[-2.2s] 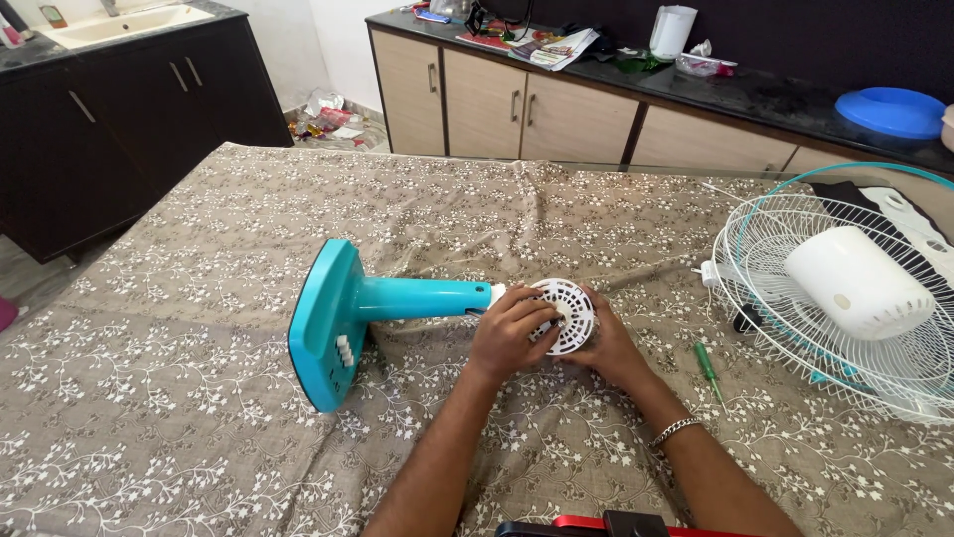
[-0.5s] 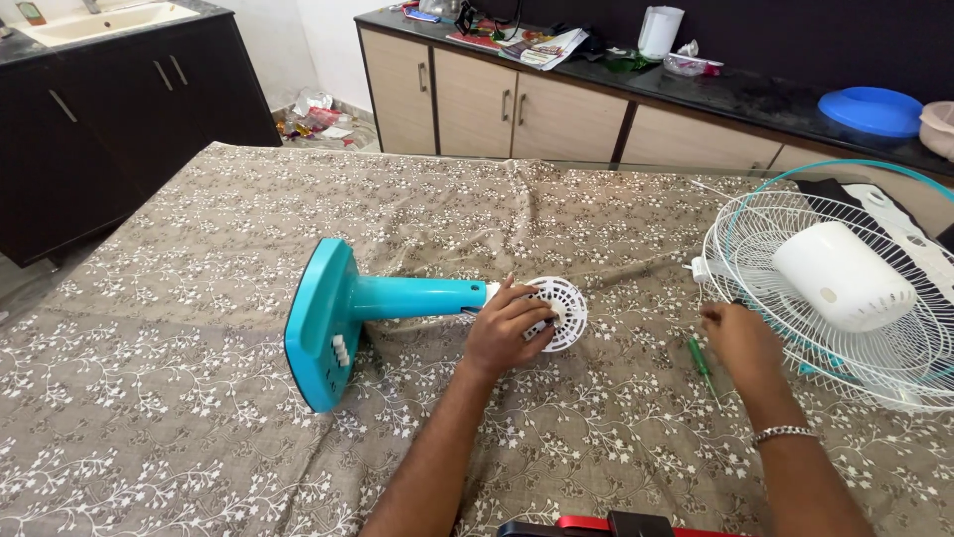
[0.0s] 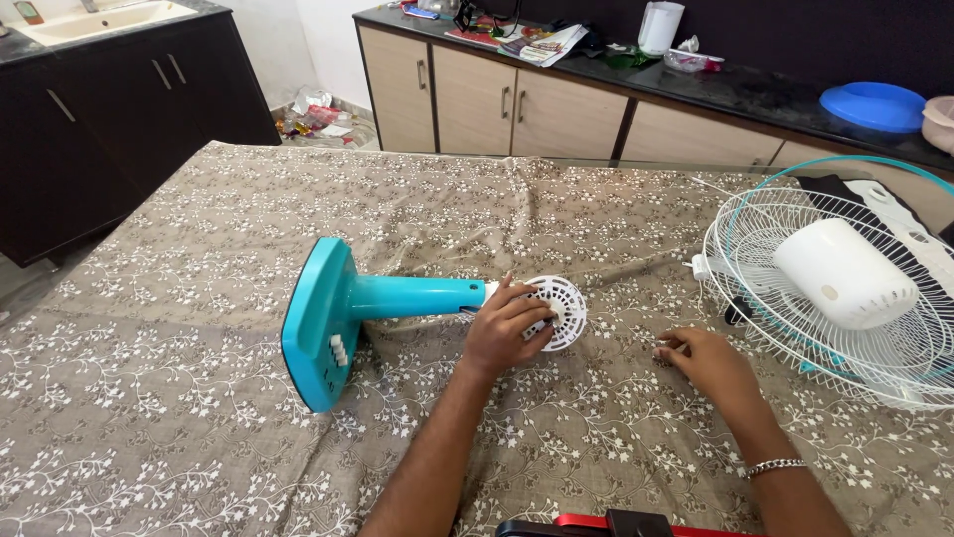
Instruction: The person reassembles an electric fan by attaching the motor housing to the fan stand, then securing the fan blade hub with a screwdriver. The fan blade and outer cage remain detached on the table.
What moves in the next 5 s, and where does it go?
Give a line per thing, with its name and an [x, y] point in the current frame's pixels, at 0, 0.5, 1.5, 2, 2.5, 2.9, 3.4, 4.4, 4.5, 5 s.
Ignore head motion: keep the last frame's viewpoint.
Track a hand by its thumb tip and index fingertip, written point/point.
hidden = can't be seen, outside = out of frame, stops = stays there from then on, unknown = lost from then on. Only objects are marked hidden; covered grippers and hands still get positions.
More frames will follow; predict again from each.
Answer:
small metal screw: hidden hidden hidden hidden [594, 300] [568, 305] [552, 303] hidden hidden hidden
right hand: [661, 352]/[665, 342] [663, 350]/[669, 353] [649, 363]/[654, 360] [640, 353]/[640, 348] [590, 307]/[591, 293] [571, 315]/[569, 300] [557, 307]/[556, 298] [557, 311]/[553, 298] [556, 312]/[550, 298] [554, 307]/[553, 290]

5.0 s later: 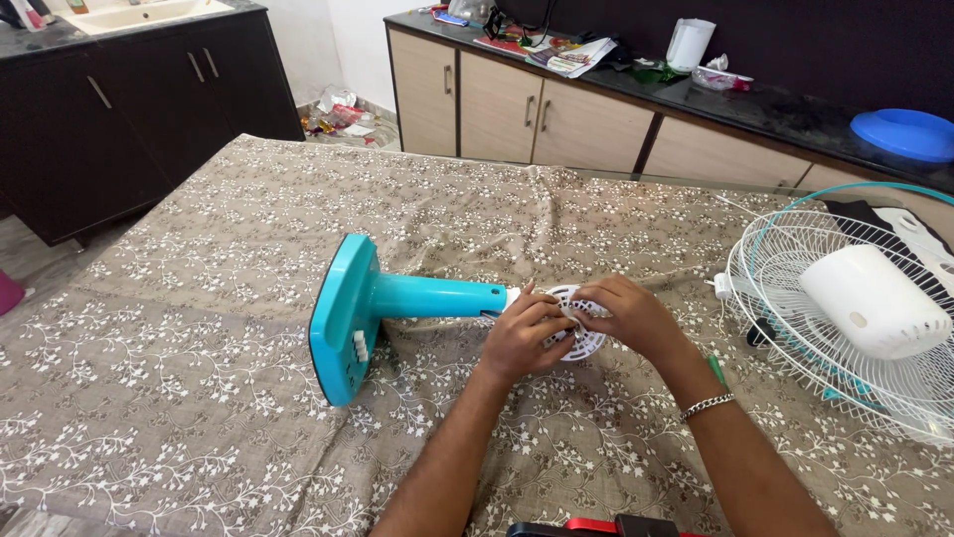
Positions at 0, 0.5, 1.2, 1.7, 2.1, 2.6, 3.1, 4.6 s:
green-handled screwdriver: [717, 371] [717, 371] [717, 371] [717, 371] [717, 371] [717, 371] [717, 371] [619, 299]
right hand: [578, 318]/[578, 300] [576, 314]/[578, 298] [575, 317]/[576, 304] [579, 315]/[579, 298] [578, 314]/[582, 300] [579, 317]/[579, 303] [627, 283]/[624, 279] [621, 301]/[621, 291]

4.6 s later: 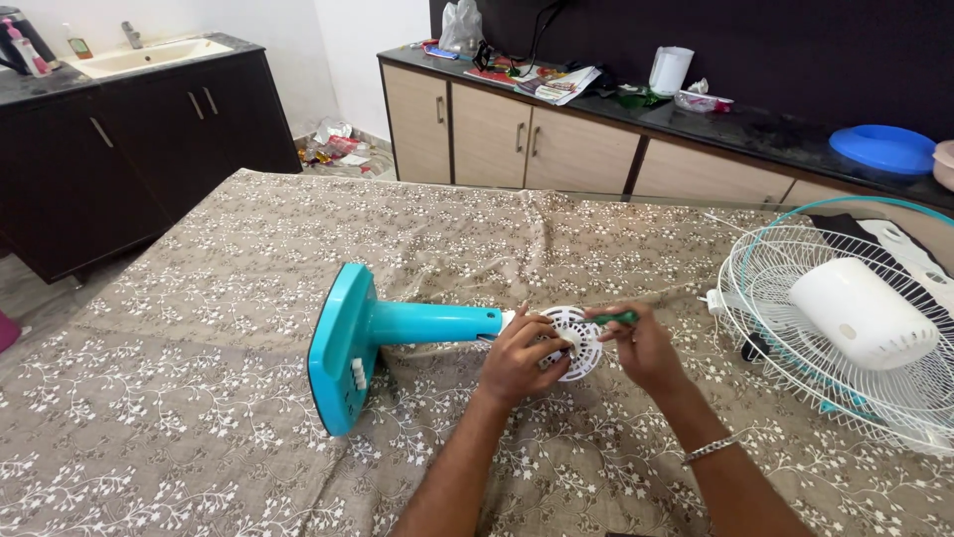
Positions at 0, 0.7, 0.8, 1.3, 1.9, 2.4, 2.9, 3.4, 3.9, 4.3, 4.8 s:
green-handled screwdriver: [608, 319] [595, 329] [593, 332] [591, 337] [594, 334] [594, 335] [594, 335] hidden hidden hidden hidden
right hand: [611, 321]/[611, 310] [591, 334]/[596, 316] [588, 336]/[594, 322] [583, 342]/[588, 326] [586, 340]/[590, 323] [584, 342]/[588, 325] [587, 342]/[592, 324] [568, 358]/[559, 349] [576, 355]/[574, 340] [587, 351]/[576, 336] [571, 345]/[570, 333]

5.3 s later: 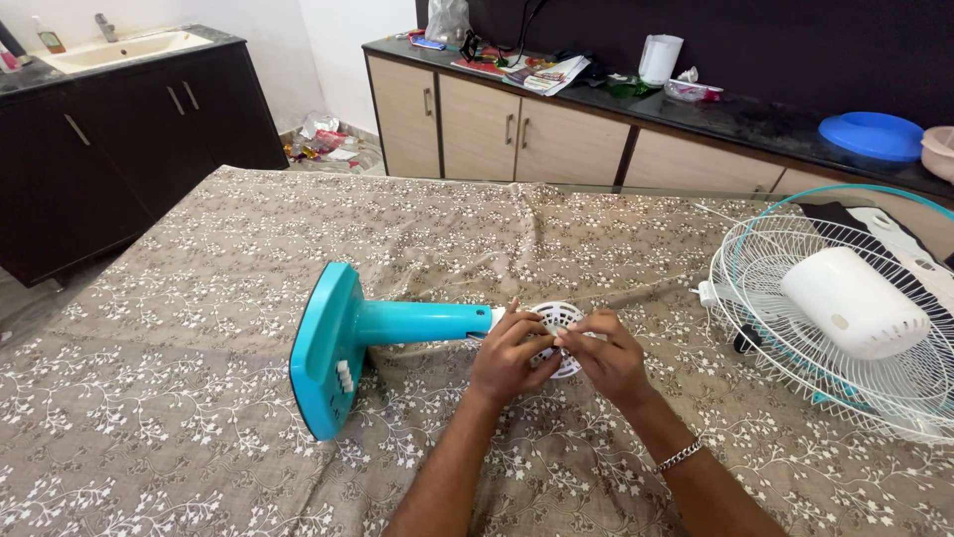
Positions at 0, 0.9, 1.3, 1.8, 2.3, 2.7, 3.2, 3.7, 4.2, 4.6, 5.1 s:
green-handled screwdriver: hidden hidden hidden hidden [570, 333] [596, 319] [678, 334] [671, 372] [674, 365] [659, 351] [609, 343]
right hand: [561, 342]/[559, 332] [567, 345]/[560, 337] [566, 346]/[558, 339] [566, 343]/[565, 321] [564, 338]/[569, 322] [583, 320]/[586, 311] [655, 344]/[659, 337] [662, 389]/[659, 375] [672, 377]/[671, 373] [653, 359]/[659, 361] [590, 346]/[584, 341]

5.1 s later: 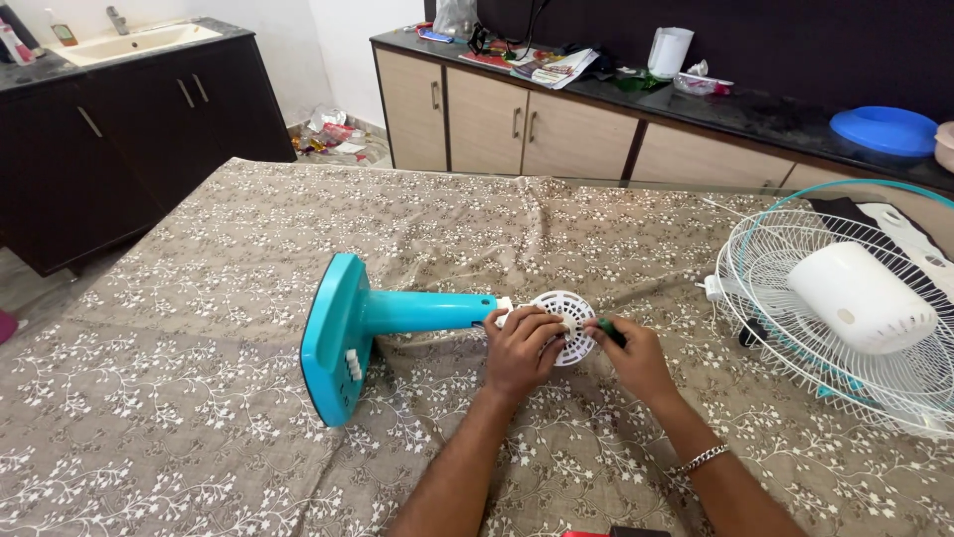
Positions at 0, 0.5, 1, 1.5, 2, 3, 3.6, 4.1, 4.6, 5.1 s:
green-handled screwdriver: [611, 331] [594, 326] [587, 327] [580, 333] [595, 347] [595, 349] [599, 350] [638, 331] [638, 312] [620, 334]
right hand: [592, 334]/[586, 329] [576, 331]/[579, 323] [582, 332]/[582, 319] [581, 338]/[580, 320] [581, 337]/[579, 321] [577, 339]/[582, 325] [576, 341]/[579, 320] [626, 329]/[622, 326] [627, 315]/[624, 308] [609, 335]/[613, 322]

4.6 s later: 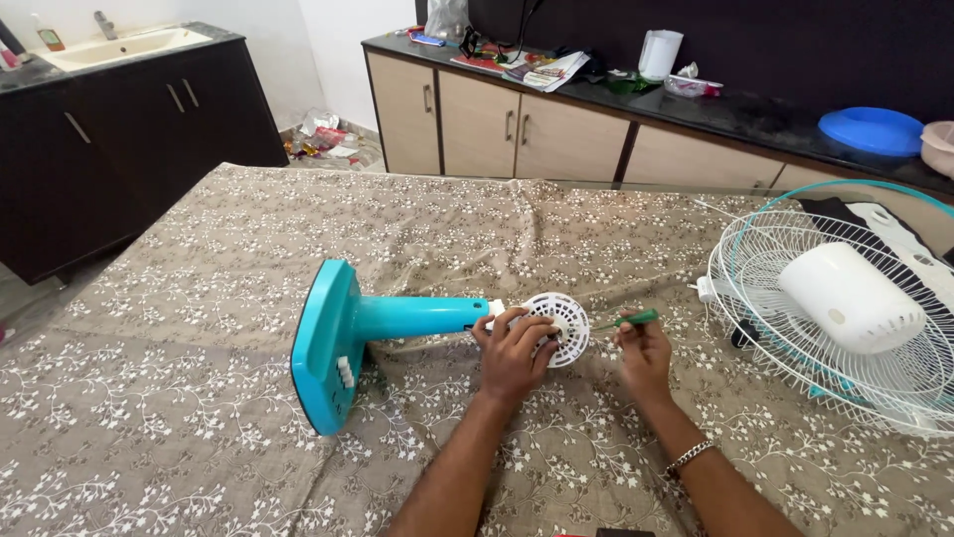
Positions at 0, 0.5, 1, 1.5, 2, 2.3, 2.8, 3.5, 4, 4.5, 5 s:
green-handled screwdriver: [632, 319] [615, 343] [603, 347] [588, 339] [583, 334] [588, 339] [578, 335] [585, 333] [580, 335] [577, 338] [575, 343]
right hand: [622, 323]/[618, 316] [603, 343]/[608, 331] [592, 348]/[587, 333] [589, 348]/[595, 330] [588, 347]/[587, 330] [593, 350]/[591, 337] [577, 351]/[579, 337] [594, 345]/[592, 327] [585, 347]/[588, 334] [581, 351]/[585, 340] [572, 359]/[578, 347]

